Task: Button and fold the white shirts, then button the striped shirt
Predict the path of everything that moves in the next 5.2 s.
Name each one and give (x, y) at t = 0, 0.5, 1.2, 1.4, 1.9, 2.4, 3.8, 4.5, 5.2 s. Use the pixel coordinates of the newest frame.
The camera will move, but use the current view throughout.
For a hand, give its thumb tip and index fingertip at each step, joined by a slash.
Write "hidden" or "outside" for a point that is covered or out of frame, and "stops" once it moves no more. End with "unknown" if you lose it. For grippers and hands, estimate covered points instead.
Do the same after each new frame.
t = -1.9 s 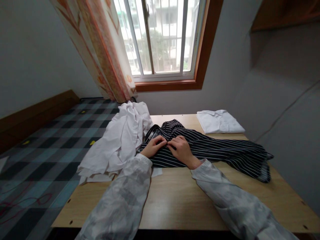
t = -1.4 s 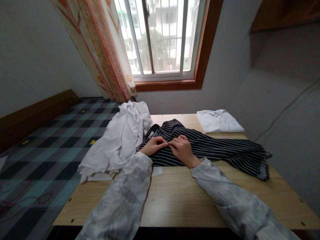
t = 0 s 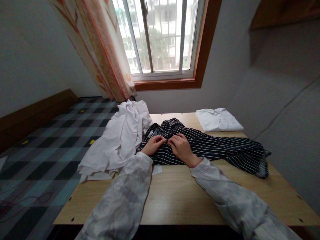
left hand: (168, 140)/(166, 143) (163, 134)/(162, 138) (176, 148)/(174, 143) (173, 146)/(174, 144) (172, 144)/(172, 145) (175, 146)/(174, 147) (180, 149)/(177, 147) (177, 148)/(177, 151) (177, 148)/(177, 151)
right hand: (169, 142)/(168, 144) (170, 143)/(168, 144) (177, 144)/(176, 142) (176, 145)/(174, 145) (176, 141)/(177, 144) (175, 143)/(176, 145) (182, 143)/(182, 145) (180, 145)/(179, 147) (179, 145)/(180, 148)

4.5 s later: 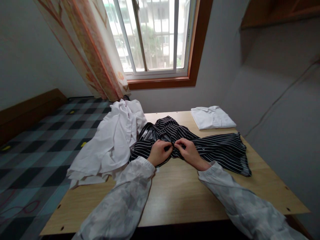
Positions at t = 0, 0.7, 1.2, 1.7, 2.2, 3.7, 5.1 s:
black striped shirt: (196, 142) (195, 142) (183, 144) (182, 141) (183, 141) (181, 140) (179, 138)
left hand: (172, 147)/(173, 150) (172, 147)/(173, 150) (170, 146)/(171, 145) (167, 145)/(170, 141) (178, 147)/(178, 146) (174, 143)/(172, 146) (184, 149)/(180, 154)
right hand: (175, 144)/(175, 146) (175, 145)/(175, 147) (184, 135)/(185, 137) (186, 146)/(185, 146) (186, 143)/(187, 145) (186, 149)/(186, 146) (183, 145)/(184, 147)

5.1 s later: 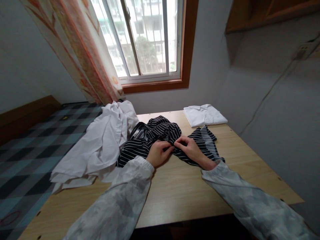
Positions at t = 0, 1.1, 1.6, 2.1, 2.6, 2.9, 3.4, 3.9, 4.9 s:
left hand: (175, 147)/(172, 153) (174, 147)/(171, 153) (175, 148)/(174, 151) (164, 139)/(160, 146) (164, 141)/(162, 146) (173, 147)/(170, 150) (175, 147)/(175, 148) (173, 144)/(173, 147) (163, 139)/(163, 141)
right hand: (174, 143)/(175, 146) (174, 144)/(176, 146) (176, 139)/(178, 141) (190, 130)/(193, 130) (177, 145)/(180, 144) (176, 143)/(179, 146) (176, 143)/(179, 147) (177, 143)/(181, 146) (195, 129)/(195, 131)

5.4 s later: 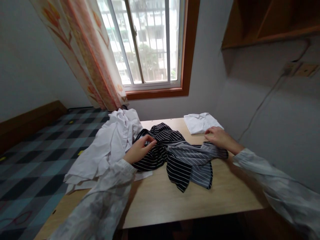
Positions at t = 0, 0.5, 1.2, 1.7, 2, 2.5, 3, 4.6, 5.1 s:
black striped shirt: (174, 151) (166, 153) (169, 144) (175, 152) (178, 153) (171, 127) (168, 142) (142, 142) (107, 122)
left hand: (156, 142)/(154, 142) (148, 136)/(146, 134) (142, 134)/(137, 130) (145, 142)/(145, 139) (151, 158)/(153, 148) (134, 101)/(131, 105) (154, 117)/(148, 124) (148, 119)/(147, 118) unknown
right hand: (203, 135)/(204, 136) (168, 136)/(168, 133) (175, 120)/(179, 121) (193, 123)/(200, 122) (188, 117)/(194, 121) (197, 90)/(204, 96) (179, 117)/(183, 119) (156, 137)/(156, 124) (121, 133)/(123, 127)

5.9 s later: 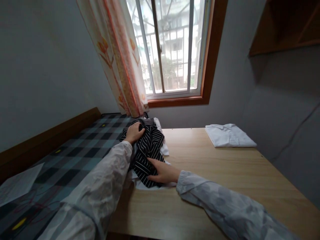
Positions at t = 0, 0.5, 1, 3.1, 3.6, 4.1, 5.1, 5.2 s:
black striped shirt: (147, 149) (149, 150) (153, 142) stops
white collared shirt: (230, 136) (229, 134) (221, 145) (203, 145) (201, 161) (203, 151) (209, 155) (212, 156)
left hand: (146, 130)/(143, 125) (155, 135)/(152, 129) (189, 147)/(186, 142) unknown
right hand: (149, 179)/(145, 160) (220, 145)/(222, 135) (212, 155)/(211, 157) (227, 128)/(226, 132) (229, 146)/(230, 147) unknown

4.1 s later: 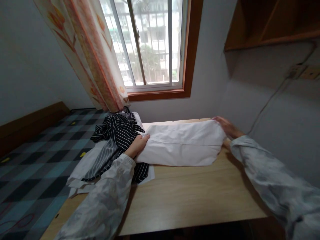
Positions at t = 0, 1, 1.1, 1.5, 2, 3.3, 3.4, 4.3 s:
white collared shirt: (181, 143) (187, 147) (189, 148) (192, 147) (193, 146) stops
left hand: (151, 135)/(149, 138) (153, 149)/(150, 141) (151, 148)/(149, 141) (156, 146)/(155, 147) (156, 147)/(156, 149) (156, 151)/(159, 148) (156, 150)/(159, 149) (154, 153)/(160, 148)

